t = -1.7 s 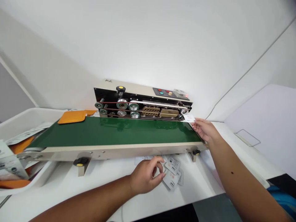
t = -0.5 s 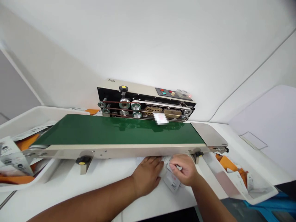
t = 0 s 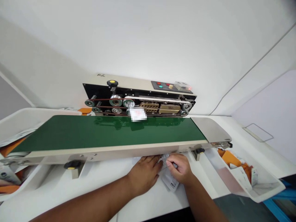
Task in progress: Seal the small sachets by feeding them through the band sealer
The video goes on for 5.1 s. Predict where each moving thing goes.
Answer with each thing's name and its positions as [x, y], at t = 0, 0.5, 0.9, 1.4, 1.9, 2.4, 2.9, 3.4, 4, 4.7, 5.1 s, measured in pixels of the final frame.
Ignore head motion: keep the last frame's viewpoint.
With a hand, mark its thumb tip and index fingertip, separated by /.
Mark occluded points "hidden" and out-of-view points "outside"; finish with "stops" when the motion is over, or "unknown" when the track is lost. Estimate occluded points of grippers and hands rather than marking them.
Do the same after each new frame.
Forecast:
small white sachet: hidden hidden [167, 165] [165, 171] [166, 168] [213, 120] [186, 117] [35, 122] stops
small white sachet: hidden hidden hidden hidden hidden hidden hidden hidden hidden [166, 164] [161, 168]
left hand: [157, 173]/[163, 163] [154, 167]/[159, 163] [158, 167]/[162, 165] [162, 170]/[163, 159] [161, 168]/[157, 164] [162, 178]/[162, 169] [163, 182]/[163, 175] [157, 175]/[159, 165] [156, 174]/[161, 165] [154, 169]/[161, 164] [159, 164]/[159, 165]
right hand: [167, 162]/[168, 168] [166, 162]/[167, 169] [166, 172]/[163, 159] [164, 168]/[164, 169] [166, 166]/[166, 167] [211, 117]/[209, 117] [191, 117]/[195, 117] [197, 127]/[195, 124] [173, 157]/[169, 155] [174, 160]/[168, 156] [166, 164]/[163, 165]

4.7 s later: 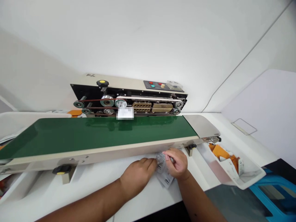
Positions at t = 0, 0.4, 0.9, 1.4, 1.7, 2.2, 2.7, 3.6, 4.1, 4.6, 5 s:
small white sachet: [160, 162] [155, 166] [154, 168] [193, 111] [189, 110] [183, 112] [171, 113] stops
small white sachet: hidden hidden hidden hidden hidden hidden hidden hidden [158, 161] [160, 166] [159, 168]
left hand: [148, 168]/[156, 163] [153, 163]/[153, 164] [151, 162]/[145, 167] [154, 171]/[153, 167] [155, 175]/[154, 172] [156, 175]/[155, 172] [158, 179]/[159, 169] [154, 172]/[159, 170] [153, 167]/[154, 159] [153, 164]/[151, 163] [153, 165]/[150, 162]
right hand: [168, 157]/[162, 154] [159, 161]/[157, 163] [157, 164]/[156, 165] [197, 116]/[197, 114] [192, 113]/[195, 112] [186, 116]/[189, 115] unknown

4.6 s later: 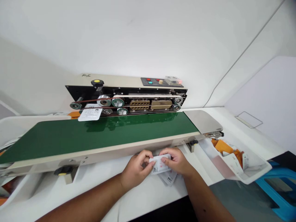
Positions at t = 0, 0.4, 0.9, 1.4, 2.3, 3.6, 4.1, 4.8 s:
small white sachet: [160, 164] [159, 166] [199, 101] [186, 106] [165, 111] stops
small white sachet: hidden hidden [166, 178] [166, 178] [166, 178] [161, 166] [157, 168] [161, 162]
left hand: [153, 162]/[151, 161] [154, 163]/[150, 161] [156, 171]/[154, 160] [156, 171]/[155, 162] [156, 171]/[156, 170] [158, 171]/[162, 160] [153, 160]/[150, 160] [158, 166]/[158, 166]
right hand: [161, 159]/[159, 159] [161, 161]/[162, 162] [202, 103]/[202, 104] [188, 109]/[191, 109] [188, 147]/[185, 142] [176, 166]/[168, 164] [164, 169]/[162, 159] [170, 165]/[168, 164]

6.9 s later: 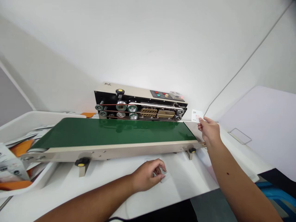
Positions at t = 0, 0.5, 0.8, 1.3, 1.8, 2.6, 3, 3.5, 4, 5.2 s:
small white sachet: [197, 115] [179, 119] [172, 120] [172, 120] [172, 120] [172, 120] [172, 120] [172, 120] hidden hidden
small white sachet: [163, 175] [163, 175] [163, 175] [163, 175] [163, 175] [162, 169] [164, 175] [163, 164] [167, 162] [184, 119]
left hand: [163, 177]/[164, 172] [163, 178]/[164, 173] [163, 194]/[167, 174] [159, 178]/[163, 172] [159, 172]/[162, 173] [163, 174]/[162, 165] [161, 173]/[163, 167] [158, 161]/[158, 158] [161, 164]/[157, 166] [162, 175]/[162, 172]
right hand: [197, 117]/[201, 117] [181, 119]/[182, 120] [186, 127]/[186, 124] [161, 168]/[158, 165] [167, 164]/[163, 161] [164, 164]/[162, 166] [163, 166]/[164, 170] [169, 159]/[167, 158] [171, 166]/[169, 160] [187, 123]/[187, 122]

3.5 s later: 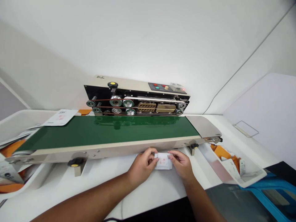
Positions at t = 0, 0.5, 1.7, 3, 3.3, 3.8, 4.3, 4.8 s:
small white sachet: [163, 161] [167, 159] [185, 113] [147, 113] stops
small white sachet: hidden hidden hidden hidden [166, 164] [161, 169] [163, 162] [168, 172]
left hand: [157, 159]/[157, 156] [160, 162]/[156, 164] [161, 173]/[162, 170] [155, 168]/[163, 162] [157, 169]/[162, 170] [155, 166]/[161, 168] [160, 165]/[162, 159] [158, 164]/[155, 161]
right hand: [169, 156]/[167, 154] [171, 164]/[169, 157] [188, 117]/[189, 116] [167, 157]/[162, 158] [163, 170]/[157, 156] [153, 176]/[148, 157] [161, 164]/[161, 161] [169, 168]/[171, 172]

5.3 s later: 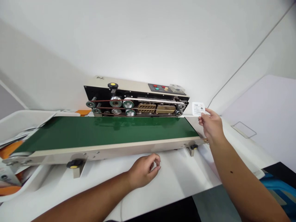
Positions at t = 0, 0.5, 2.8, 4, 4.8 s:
small white sachet: [198, 109] [182, 114] [103, 112] hidden hidden
bunch of white sachets: hidden hidden [223, 159] [226, 160] [228, 154]
right hand: [199, 113]/[202, 108] [184, 114]/[185, 112] [228, 171]/[213, 151] [225, 163]/[218, 149] [224, 150]/[226, 143]

